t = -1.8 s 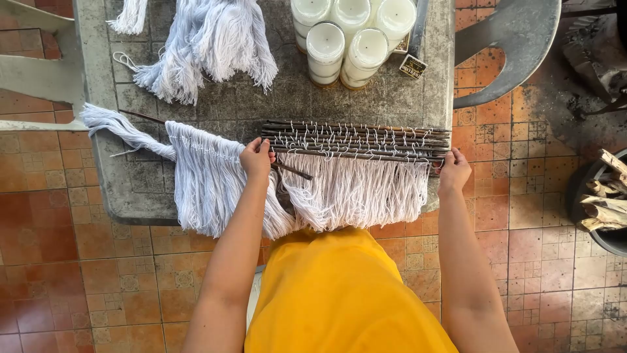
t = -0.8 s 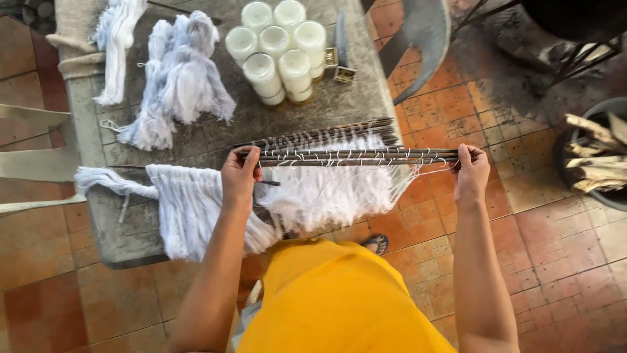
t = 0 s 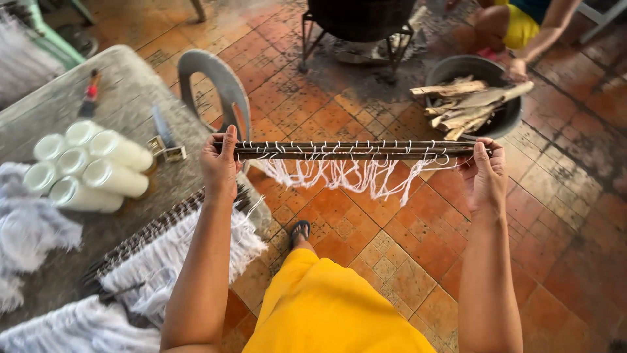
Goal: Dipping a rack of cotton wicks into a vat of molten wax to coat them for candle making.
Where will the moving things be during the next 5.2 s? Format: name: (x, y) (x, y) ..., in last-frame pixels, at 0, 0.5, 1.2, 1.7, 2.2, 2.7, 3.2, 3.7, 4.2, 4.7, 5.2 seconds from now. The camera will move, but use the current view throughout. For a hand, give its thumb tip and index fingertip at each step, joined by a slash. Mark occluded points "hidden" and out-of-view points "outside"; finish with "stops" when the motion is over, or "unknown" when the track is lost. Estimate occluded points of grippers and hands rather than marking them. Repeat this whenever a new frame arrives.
bundle of rods with cotton wicks: (353, 151) (382, 84) (363, 10) (353, 3) outside outside outside outside outside outside outside
left hand: (231, 127)/(234, 143) (284, 50)/(283, 69) (263, 16)/(265, 28) (270, 4)/(270, 20) outside outside outside outside outside outside outside
right hand: (479, 144)/(481, 141) (501, 88)/(502, 90) outside outside outside outside outside outside outside outside outside

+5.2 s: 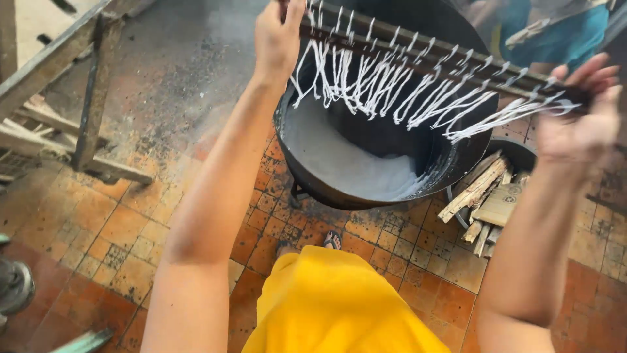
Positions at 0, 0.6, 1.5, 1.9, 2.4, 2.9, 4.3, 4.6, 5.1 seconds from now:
bundle of rods with cotton wicks: (431, 59) (399, 105) (399, 117) (402, 127) (392, 137) (359, 159) (343, 180) (343, 179) (340, 174)
left hand: outside/(296, 26) (314, 57)/(317, 59) (346, 95)/(340, 90) (336, 113)/(332, 111) (278, 63)/(290, 68) (281, 87)/(279, 81) (266, 111)/(264, 115) (265, 110)/(262, 113) (330, 165)/(337, 149)
right hand: (615, 90)/(611, 76) (508, 155)/(504, 149) (501, 163)/(498, 156) (508, 174)/(503, 166) (497, 176)/(491, 169) (459, 191)/(453, 184) (440, 218)/(438, 209) (438, 218)/(438, 212) (419, 196)/(427, 184)

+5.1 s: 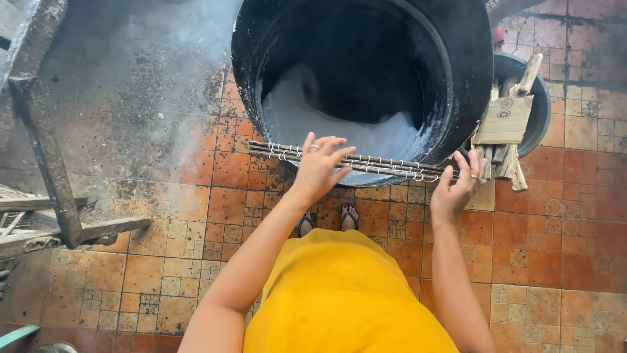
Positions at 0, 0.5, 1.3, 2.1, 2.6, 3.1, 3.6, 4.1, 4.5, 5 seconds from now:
scraper with red handle: hidden hidden hidden outside outside outside outside (235, 299) (306, 172) (322, 153)
left hand: (349, 168)/(352, 150) (353, 173)/(362, 152) (358, 172)/(366, 145) outside outside outside outside (282, 216)/(282, 211) (323, 161)/(327, 154) (335, 124)/(336, 120)
right hand: (451, 168)/(456, 154) (401, 190)/(424, 170) (389, 189)/(414, 173) outside outside outside outside (276, 251)/(271, 263) (310, 181)/(325, 171) (312, 179)/(321, 174)

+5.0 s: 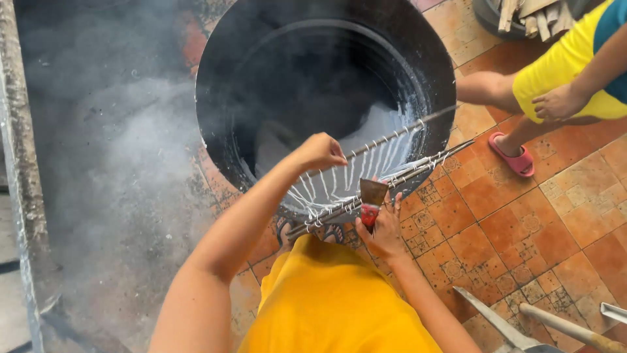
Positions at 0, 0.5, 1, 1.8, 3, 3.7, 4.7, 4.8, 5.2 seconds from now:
single rod with cotton wicks: (367, 148) (285, 24) (304, 38) (320, 28) (316, 74) (313, 87) (319, 94) (318, 94) (311, 93)
scraper with red handle: (370, 210) (353, 207) (330, 133) (327, 101) (325, 56) (324, 70) (310, 77) (309, 79) (292, 69)
left hand: (344, 163)/(342, 158) (274, 36)/(273, 31) (288, 53)/(285, 50) (300, 39)/(292, 33) (242, 84)/(243, 78) (244, 94)/(247, 84) (272, 108)/(272, 97) (275, 107)/(276, 97) (274, 101)/(276, 97)
right hand: (357, 220)/(360, 211) (351, 218)/(352, 215) (336, 147)/(336, 142) (338, 115)/(337, 123) (355, 79)/(365, 77) (358, 93)/(360, 82) (346, 98)/(348, 87) (345, 100)/(349, 88) (328, 96)/(331, 80)

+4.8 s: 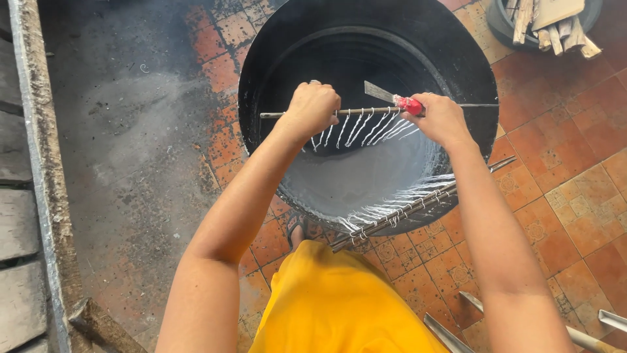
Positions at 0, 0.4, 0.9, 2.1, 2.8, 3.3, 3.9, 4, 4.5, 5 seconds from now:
single rod with cotton wicks: (378, 110) (375, 109) (378, 101) (351, 119) (362, 103) (368, 73) (357, 100) (356, 100) stops
scraper with red handle: (407, 104) (403, 97) (399, 87) (448, 130) (455, 138) (456, 138) (441, 141) stops
left hand: (332, 120)/(334, 110) (335, 115)/(337, 111) (340, 106)/(342, 100) (337, 121)/(336, 121) (339, 108)/(339, 105) (344, 83)/(345, 77) (335, 107)/(334, 107) (335, 107)/(334, 107) stops
right hand: (406, 117)/(409, 105) (393, 114)/(397, 98) (386, 100)/(392, 83) (431, 132)/(433, 132) (435, 143)/(438, 137) (434, 145)/(440, 139) (423, 149)/(424, 144) stops

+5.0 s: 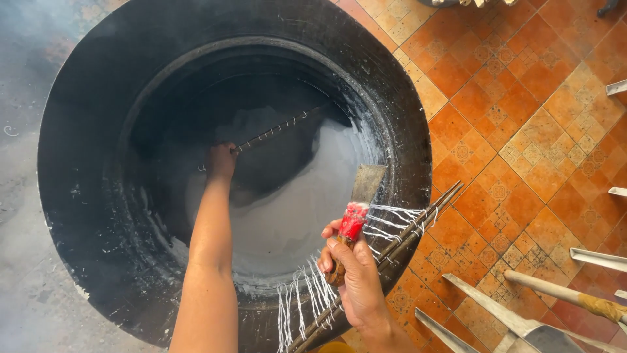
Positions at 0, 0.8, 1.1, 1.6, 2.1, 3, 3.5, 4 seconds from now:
single rod with cotton wicks: (263, 136) (209, 160) (205, 208) (225, 242) (243, 223) (241, 234) (241, 241) (238, 253)
scraper with red handle: (354, 220) (267, 148) (227, 197) (258, 201) (265, 197) (265, 208) (280, 202) (306, 193)
left hand: (237, 152)/(237, 151) (136, 180)/(128, 186) (132, 231)/(145, 230) (113, 277)/(106, 260) (136, 263)/(129, 245) (107, 276)/(103, 263) (75, 310)/(87, 288) (62, 328)/(83, 310)
right hand: (331, 242)/(332, 230) (259, 171)/(248, 139) (221, 224)/(231, 198) (261, 229)/(262, 202) (270, 221)/(268, 198) (271, 233)/(266, 208) (283, 227)/(281, 202) (299, 231)/(302, 190)

